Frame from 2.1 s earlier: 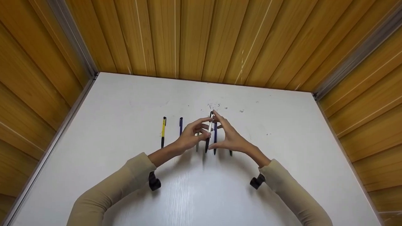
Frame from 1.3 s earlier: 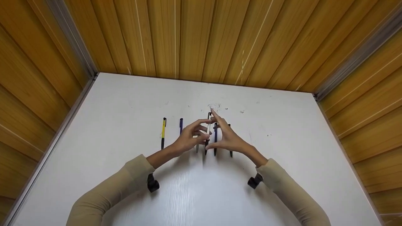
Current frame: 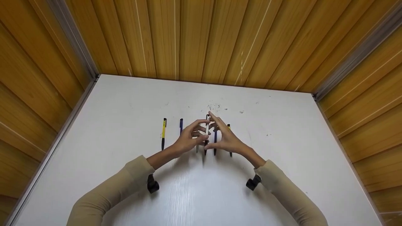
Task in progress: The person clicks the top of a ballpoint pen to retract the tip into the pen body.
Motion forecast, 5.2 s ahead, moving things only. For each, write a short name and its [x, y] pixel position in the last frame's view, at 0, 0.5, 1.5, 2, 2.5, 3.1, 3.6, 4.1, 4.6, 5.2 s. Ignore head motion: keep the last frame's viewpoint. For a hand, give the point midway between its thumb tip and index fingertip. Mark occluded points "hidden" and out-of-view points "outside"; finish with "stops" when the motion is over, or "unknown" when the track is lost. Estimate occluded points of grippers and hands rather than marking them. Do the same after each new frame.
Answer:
white and black ballpoint pen: [207, 134] [207, 133] [208, 133] [209, 132] [210, 130] [210, 129] [212, 130] [214, 131] [220, 131] [227, 133]
left hand: [213, 131] [212, 130] [213, 131] [215, 130] [216, 129] [216, 127] [218, 129] [219, 130] [226, 130] [233, 133]
right hand: [211, 132] [210, 132] [211, 133] [212, 132] [213, 130] [214, 127] [216, 129] [217, 130] [226, 130] [253, 129]

